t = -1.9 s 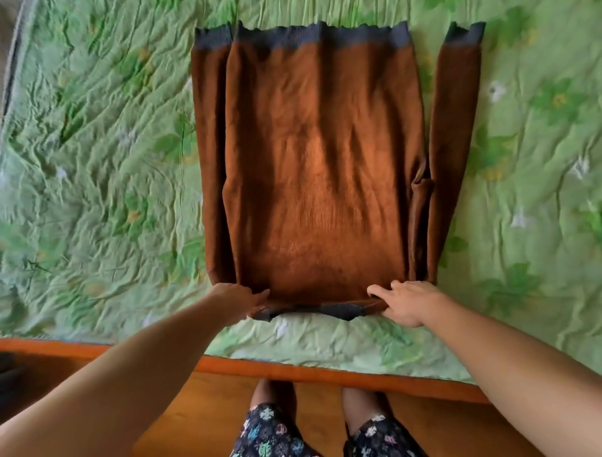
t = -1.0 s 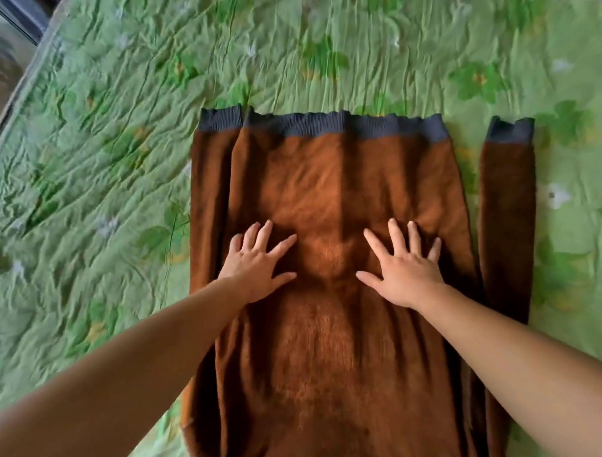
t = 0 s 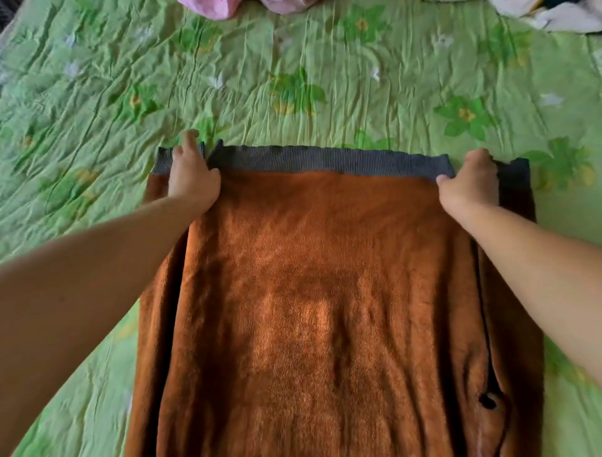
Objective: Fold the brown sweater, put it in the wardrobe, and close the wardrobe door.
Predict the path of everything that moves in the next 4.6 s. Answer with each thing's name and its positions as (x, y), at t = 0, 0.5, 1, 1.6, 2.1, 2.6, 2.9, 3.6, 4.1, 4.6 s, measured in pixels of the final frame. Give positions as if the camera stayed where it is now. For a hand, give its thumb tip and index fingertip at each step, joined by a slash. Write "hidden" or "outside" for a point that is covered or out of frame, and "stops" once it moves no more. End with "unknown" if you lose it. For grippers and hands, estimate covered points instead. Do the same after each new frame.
brown sweater with gray trim: (325, 344) (325, 376) (314, 376) (267, 430) (357, 405) (350, 385) (332, 385) (338, 357) (345, 371) (338, 387)
left hand: (215, 171)/(202, 141) (271, 268)/(264, 232) (144, 419)/(136, 403) outside outside/(206, 440) (191, 265)/(177, 258) (188, 223)/(188, 189) (213, 250)/(227, 239) (193, 322)/(195, 326) (187, 399)/(187, 370)
right hand: (442, 176)/(466, 163) (341, 286)/(354, 244) (166, 307)/(135, 297) (119, 301)/(114, 292) (287, 340)/(284, 322) (229, 303)/(228, 254) (258, 231)/(257, 217) (283, 253)/(288, 226) (256, 417)/(267, 394) outside

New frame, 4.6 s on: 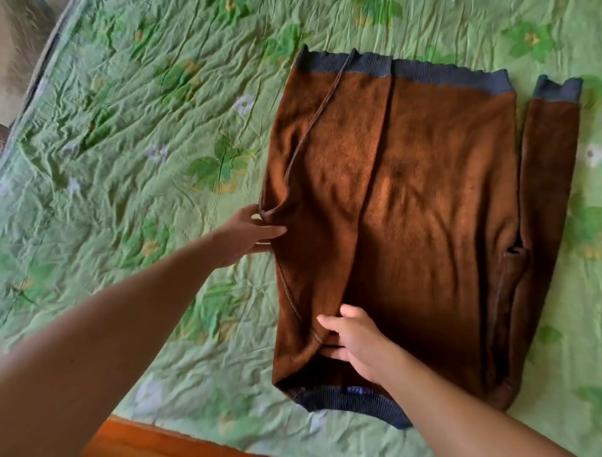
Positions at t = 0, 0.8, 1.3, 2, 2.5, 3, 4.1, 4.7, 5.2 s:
brown sweater with gray trim: (395, 236) (394, 238) (386, 236) (393, 239) (414, 236) (417, 234) (388, 231) (380, 232) (377, 237)
left hand: (283, 229)/(277, 217) (289, 264)/(282, 223) (341, 291)/(349, 257) (538, 332)/(532, 284) (576, 314)/(564, 301) (559, 250)/(558, 234) (418, 263)/(418, 265) (474, 384)/(465, 384) (457, 326)/(436, 342)
right hand: (316, 317)/(320, 309) (308, 299)/(318, 298) (421, 257)/(430, 230) (577, 294)/(572, 293) outside/(579, 220) (598, 116)/(563, 118) (554, 247)/(528, 250) (520, 260)/(522, 251) (512, 257)/(515, 231)

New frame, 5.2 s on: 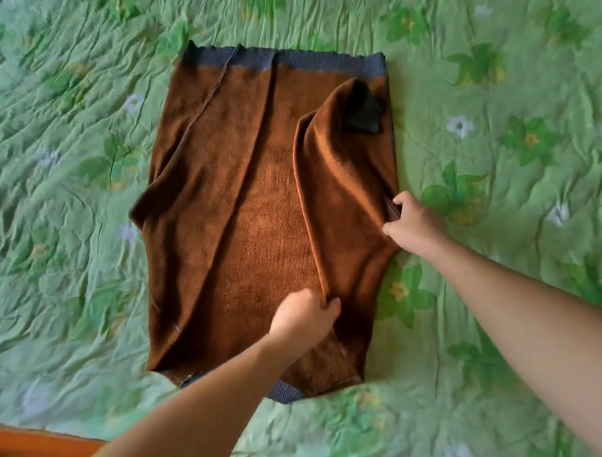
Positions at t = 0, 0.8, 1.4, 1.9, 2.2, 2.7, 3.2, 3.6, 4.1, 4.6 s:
brown sweater with gray trim: (271, 221) (276, 221) (276, 225) (273, 220) (273, 220) (268, 213) (267, 222) (265, 159) (274, 167) (281, 277)
left hand: (334, 297)/(318, 315) (314, 116)/(320, 104) (290, 104)/(280, 86) (264, 149)/(259, 117) (249, 209)/(239, 172) (166, 383)/(183, 317) (161, 334)/(181, 314) (148, 116)/(141, 98) (182, 230)/(192, 210) (184, 365)/(190, 337)
right hand: (388, 227)/(394, 203) (323, 85)/(335, 89) (328, 108)/(337, 102) (301, 183)/(310, 155) (302, 201)/(314, 172) (334, 392)/(325, 322) (353, 351)/(330, 330) (362, 138)/(395, 126) (350, 229)/(340, 224) (337, 373)/(338, 349)

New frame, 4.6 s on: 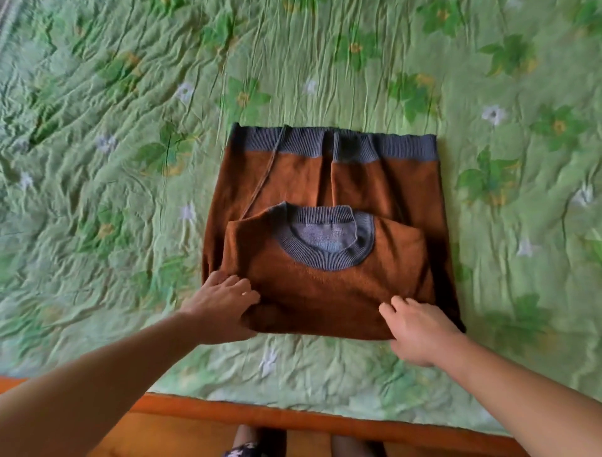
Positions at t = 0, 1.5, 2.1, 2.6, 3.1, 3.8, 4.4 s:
brown sweater with gray trim: (329, 254) (335, 219) (330, 217) (330, 217) (316, 230) (370, 212) (397, 216)
left hand: (254, 330)/(254, 306) (264, 184)/(254, 151) (275, 230)/(267, 199) (243, 249)/(216, 217) (229, 259)/(210, 249) (382, 278)/(366, 243) (440, 263)/(424, 232)
right hand: (388, 336)/(387, 317) (408, 183)/(426, 163) (368, 240)/(379, 209) (392, 262)/(405, 231) (256, 178)/(209, 164) (373, 137)/(348, 145) (428, 164)/(418, 153)

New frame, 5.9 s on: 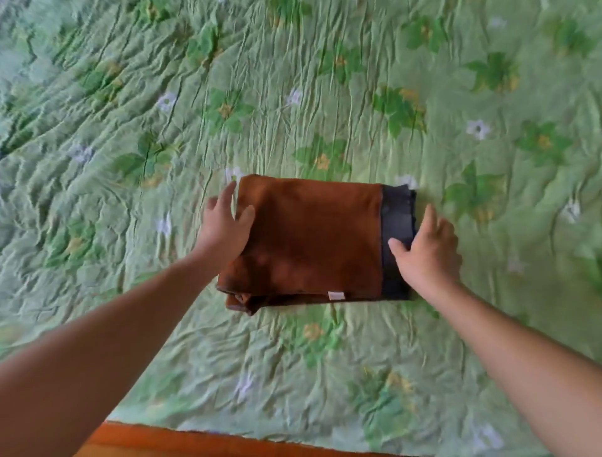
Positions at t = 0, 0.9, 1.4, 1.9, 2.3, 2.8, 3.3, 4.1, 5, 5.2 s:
brown sweater with gray trim: (320, 241) (321, 241) (319, 245) (384, 188) hidden hidden hidden hidden hidden hidden
left hand: (252, 207)/(233, 181) (280, 240)/(270, 204) (261, 245)/(261, 208) (310, 119)/(323, 68) unknown
right hand: (389, 243)/(427, 211) (347, 242)/(358, 209) (379, 253)/(377, 226) (500, 157)/(514, 117) unknown

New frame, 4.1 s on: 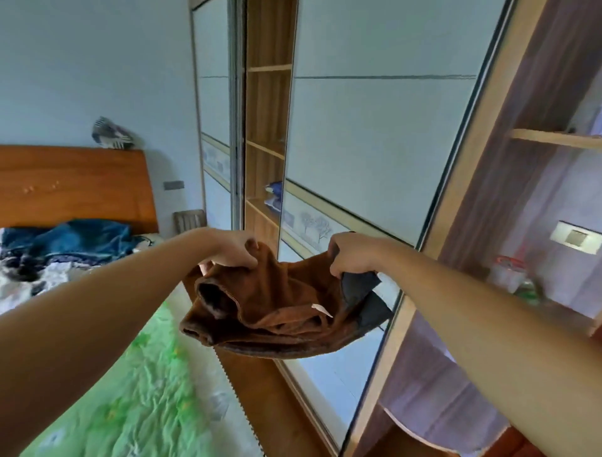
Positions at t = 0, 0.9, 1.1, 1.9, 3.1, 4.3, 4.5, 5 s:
brown sweater with gray trim: (284, 303) (271, 261) (261, 243) (218, 171) (276, 136) (296, 147) stops
left hand: (255, 266)/(256, 254) (240, 239)/(234, 227) (233, 222)/(228, 213) (200, 153)/(199, 147) (263, 122)/(271, 119) (289, 131)/(291, 130) (295, 134)/(298, 134) (299, 135)/(303, 136)
right hand: (338, 276)/(337, 266) (301, 232)/(295, 227) (286, 217)/(281, 213) (241, 157)/(239, 155) (299, 124)/(299, 125) (306, 131)/(318, 132) (303, 137)/(311, 140) (299, 134)/(307, 137)

